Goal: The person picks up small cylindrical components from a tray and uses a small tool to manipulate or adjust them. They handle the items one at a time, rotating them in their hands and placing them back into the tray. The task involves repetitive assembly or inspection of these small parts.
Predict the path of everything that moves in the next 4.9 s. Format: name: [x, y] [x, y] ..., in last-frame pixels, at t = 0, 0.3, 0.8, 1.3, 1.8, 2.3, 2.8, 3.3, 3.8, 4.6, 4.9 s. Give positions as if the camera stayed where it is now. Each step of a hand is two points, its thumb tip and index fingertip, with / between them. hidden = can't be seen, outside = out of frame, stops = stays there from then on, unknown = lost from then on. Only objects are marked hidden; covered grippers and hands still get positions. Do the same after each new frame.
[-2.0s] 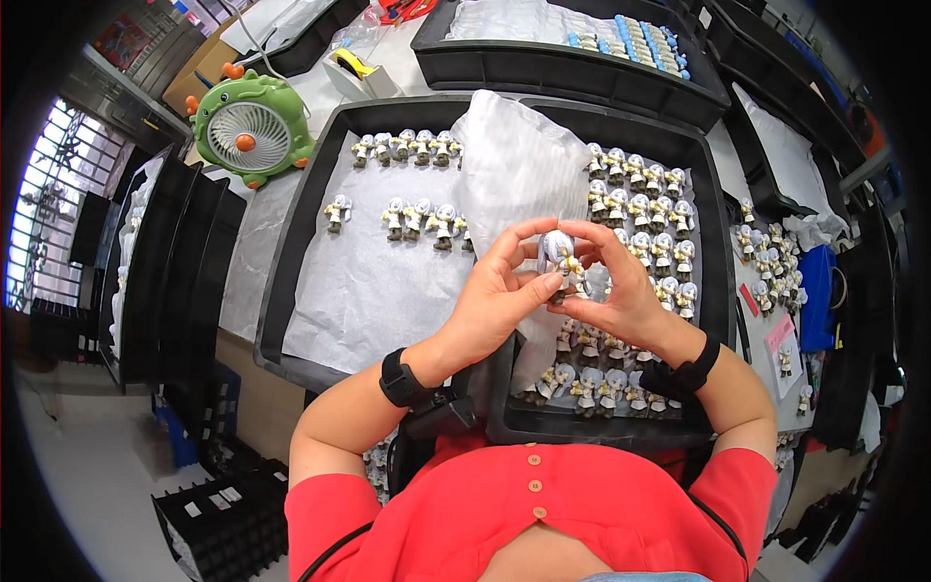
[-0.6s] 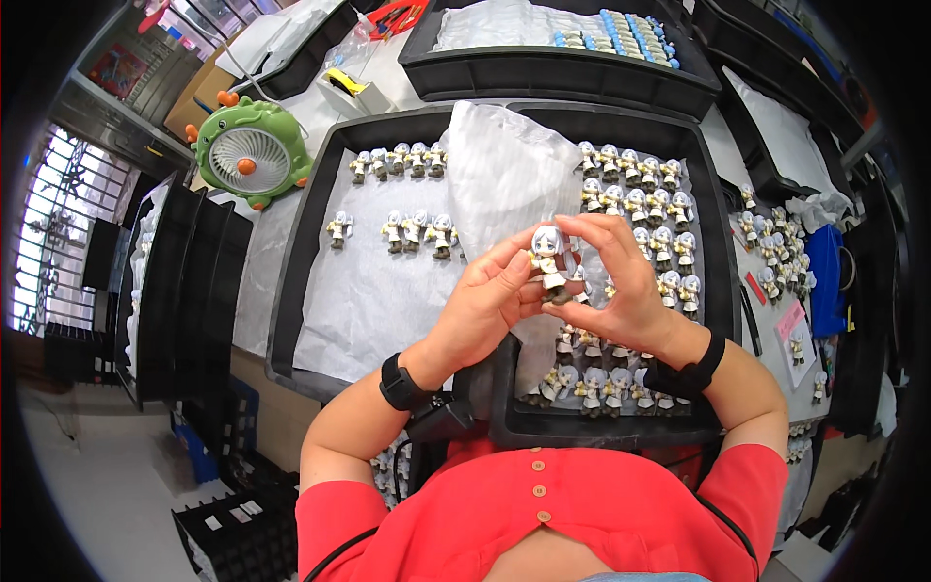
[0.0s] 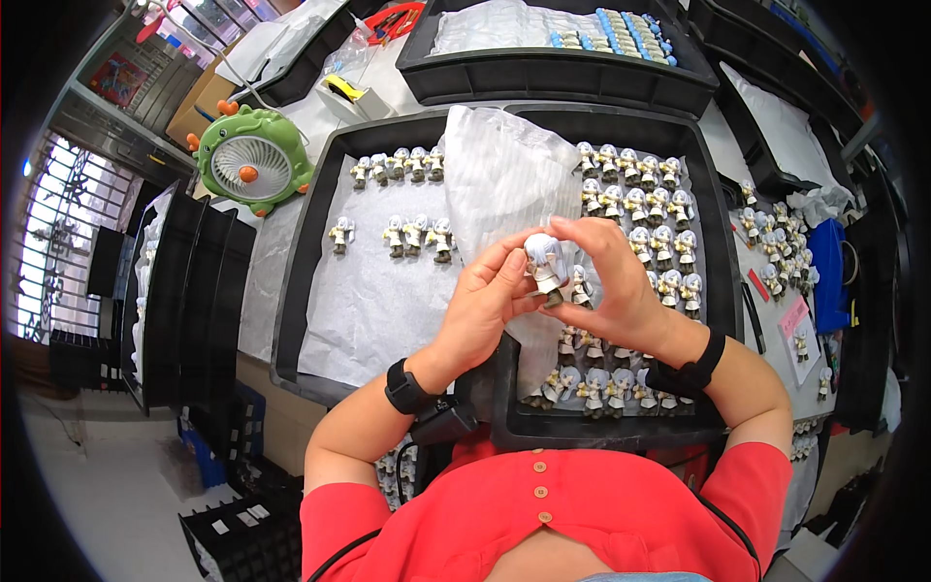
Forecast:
white-haired figurine: [545, 268] [535, 279] [536, 280] [539, 285] [529, 274] [529, 265] [525, 258] [545, 252] [539, 240] [368, 236] [382, 232]
left hand: [517, 249]/[536, 230] [532, 259]/[559, 238] [522, 268]/[565, 235] [541, 315]/[562, 253] [509, 265]/[548, 228] [503, 252]/[537, 221] [502, 257]/[528, 214] [511, 250]/[540, 229] [534, 265]/[529, 219] [374, 230]/[367, 220] [389, 225]/[382, 215]
right hand: [558, 301]/[555, 223] [552, 312]/[542, 238] [551, 315]/[548, 222] [554, 300]/[545, 245] [551, 311]/[550, 274] [555, 301]/[562, 275] [553, 295]/[569, 261] [564, 275]/[567, 240] [574, 257]/[573, 238] [574, 248]/[572, 235] [583, 237]/[581, 225]

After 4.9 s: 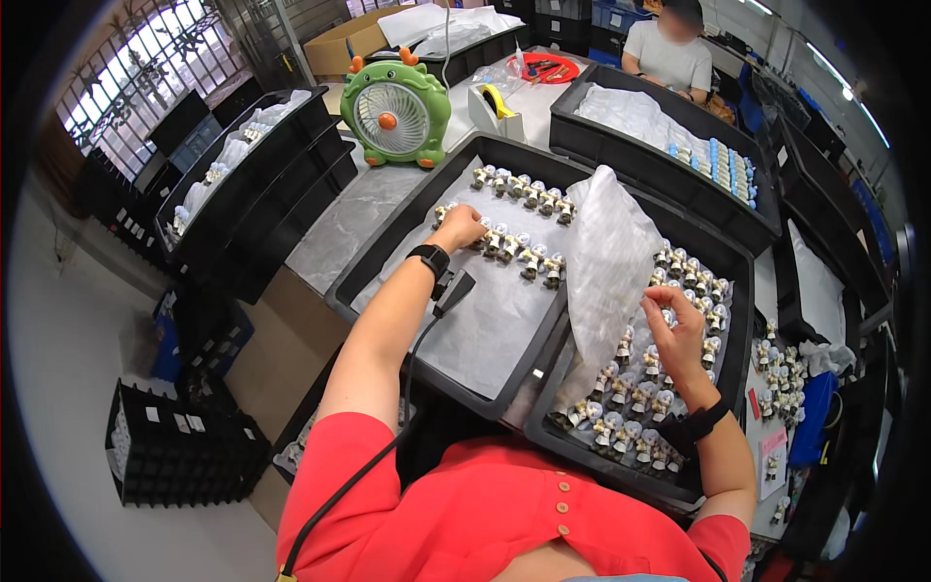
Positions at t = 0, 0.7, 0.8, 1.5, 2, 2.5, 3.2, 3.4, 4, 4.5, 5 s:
white-haired figurine: [624, 345] [624, 345] [626, 336] [649, 303] [633, 305] [624, 308] [629, 297] [632, 294] [632, 300] [641, 310] [634, 317]
left hand: [482, 232]/[477, 220] [493, 198]/[489, 183] [538, 188]/[541, 173] [641, 320]/[643, 282] [630, 311]/[627, 284] [611, 306]/[616, 281] [619, 310]/[618, 271] [627, 312]/[627, 271] [631, 308]/[632, 279] [631, 297]/[643, 288] [630, 303]/[641, 291]
right hand: [648, 302]/[650, 293] [635, 329]/[638, 315] [620, 343]/[628, 319] [632, 330]/[656, 285] [615, 340]/[640, 283] [609, 338]/[635, 283] [608, 323]/[643, 266] [611, 324]/[644, 268] [612, 334]/[650, 271] [610, 342]/[660, 270] [606, 350]/[655, 274]

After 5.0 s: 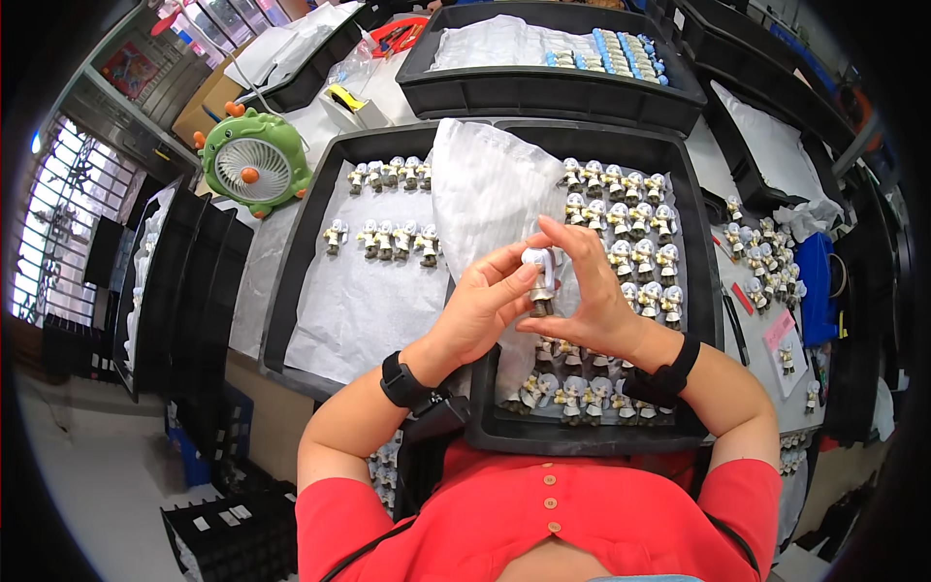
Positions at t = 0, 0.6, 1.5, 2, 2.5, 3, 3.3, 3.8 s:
white-haired figurine: [538, 279] [539, 270] [339, 219] [358, 232] stops
white-haired figurine: [545, 351] [545, 351] [545, 351] [545, 351] [541, 338] [553, 282] [546, 267] [539, 263]
left hand: [529, 264]/[546, 238] [517, 250]/[551, 230] [345, 224]/[337, 211] [359, 224]/[351, 212] [395, 174]/[394, 153] [526, 241]/[535, 218] [527, 246]/[550, 222] [549, 263]/[539, 218]
right hand: [529, 321]/[540, 221] [530, 321]/[554, 207] [540, 289]/[550, 204] [553, 264]/[560, 193] [548, 360]/[544, 313] [570, 306]/[555, 207] [559, 297]/[550, 196] [550, 299]/[545, 199]

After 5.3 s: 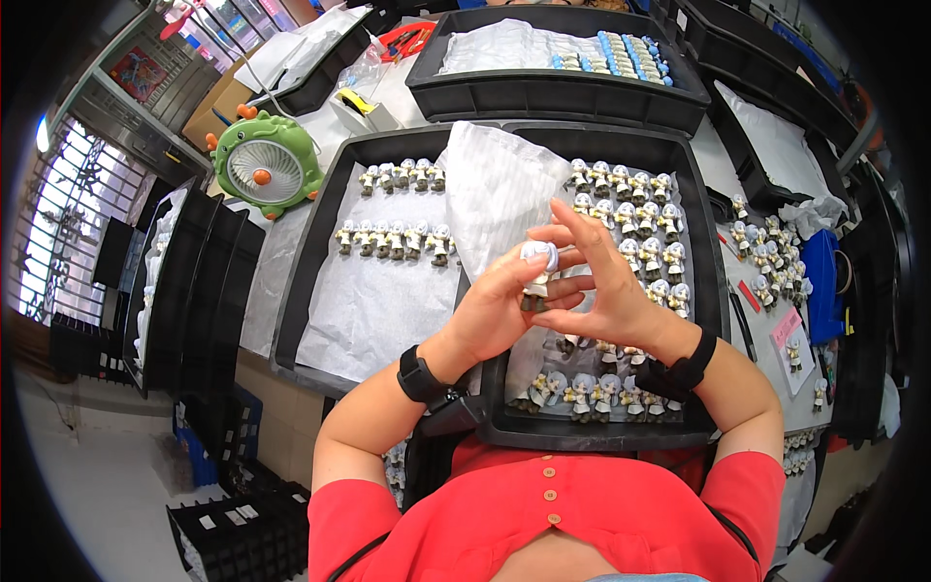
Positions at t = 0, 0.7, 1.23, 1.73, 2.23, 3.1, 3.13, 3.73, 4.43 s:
white-haired figurine: [537, 274] [547, 257] [550, 259] [520, 242] [378, 224] [445, 310] [445, 311] [451, 323] hidden
white-haired figurine: [569, 343] [569, 343] [569, 343] [569, 343] [569, 343] [569, 343] [569, 343] [569, 343] [547, 319]
left hand: [540, 248]/[570, 235] [523, 242]/[557, 227] [511, 248]/[531, 223] [478, 234]/[486, 196] [372, 229]/[374, 197] [465, 308]/[454, 291] [465, 310]/[455, 293] [465, 321]/[461, 298] [535, 273]/[542, 254]
right hand: [544, 320]/[552, 206] [548, 302]/[564, 191] [534, 305]/[538, 212] [537, 283]/[548, 200] [553, 257]/[560, 198] [591, 227]/[587, 186] [591, 227]/[586, 186] [578, 252]/[568, 225] [561, 361]/[552, 320]

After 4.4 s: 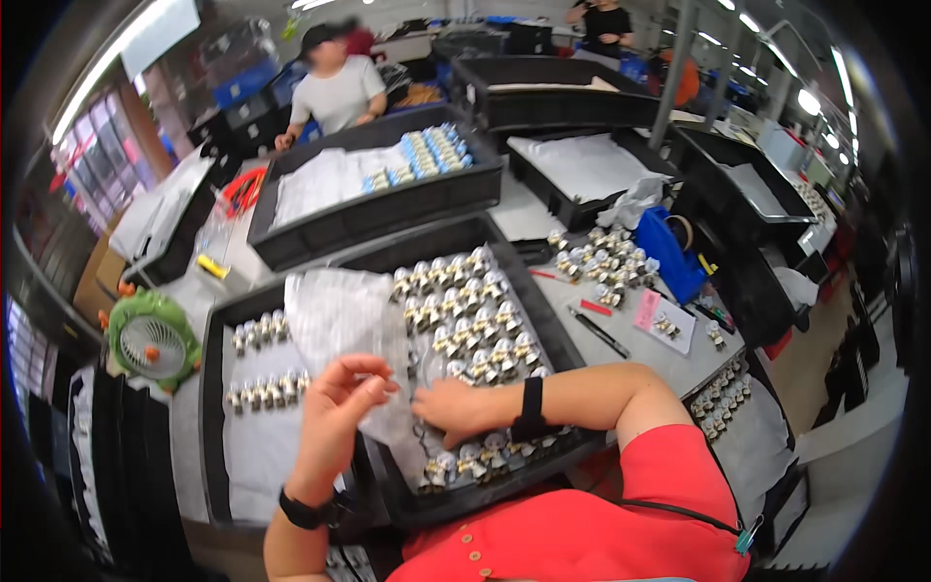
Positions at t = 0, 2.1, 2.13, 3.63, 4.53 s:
white-haired figurine: [423, 412] [382, 371] [382, 371] [385, 361] [386, 364]
left hand: [377, 381]/[379, 363] [381, 381]/[365, 343] [383, 383]/[365, 342] [390, 375]/[367, 330] [402, 374]/[372, 334]
right hand: [454, 440]/[430, 410] [393, 410]/[365, 342] [392, 409]/[365, 341] [403, 397]/[379, 313] [406, 401]/[374, 336]

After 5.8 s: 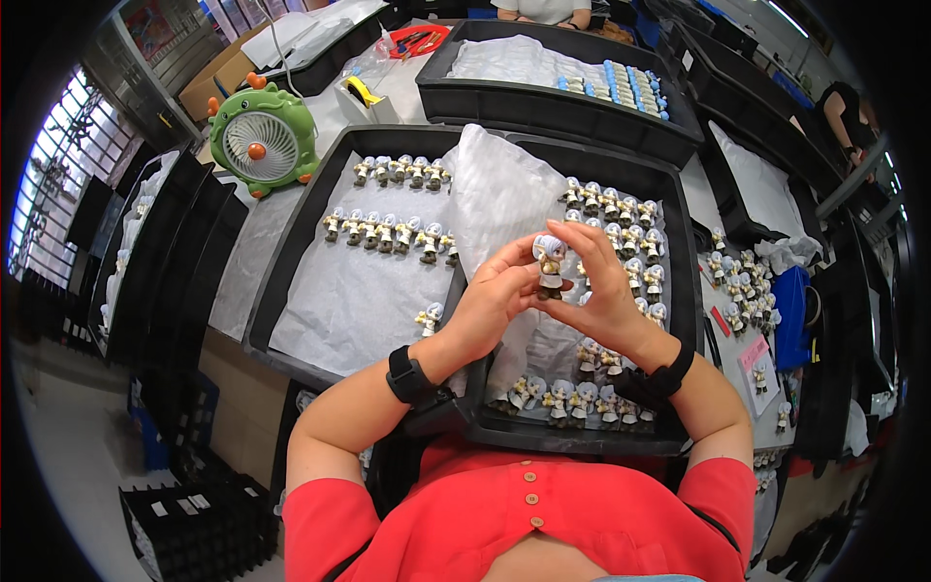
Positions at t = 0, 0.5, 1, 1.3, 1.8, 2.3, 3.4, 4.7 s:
white-haired figurine: [548, 266] [544, 271] [545, 281] [543, 283] [545, 271] [525, 273] [523, 273] [557, 257]
left hand: [536, 257]/[547, 232] [533, 248]/[554, 236] [526, 251]/[558, 254] [524, 248]/[559, 254] [526, 243]/[565, 238] [499, 246]/[543, 254] [502, 252]/[532, 250] [524, 242]/[542, 227]
right hand: [542, 300]/[550, 226] [540, 308]/[555, 222] [536, 314]/[547, 232] [538, 313]/[549, 229] [530, 319]/[551, 223] [517, 317]/[528, 235] [515, 312]/[529, 232] [552, 298]/[567, 219]

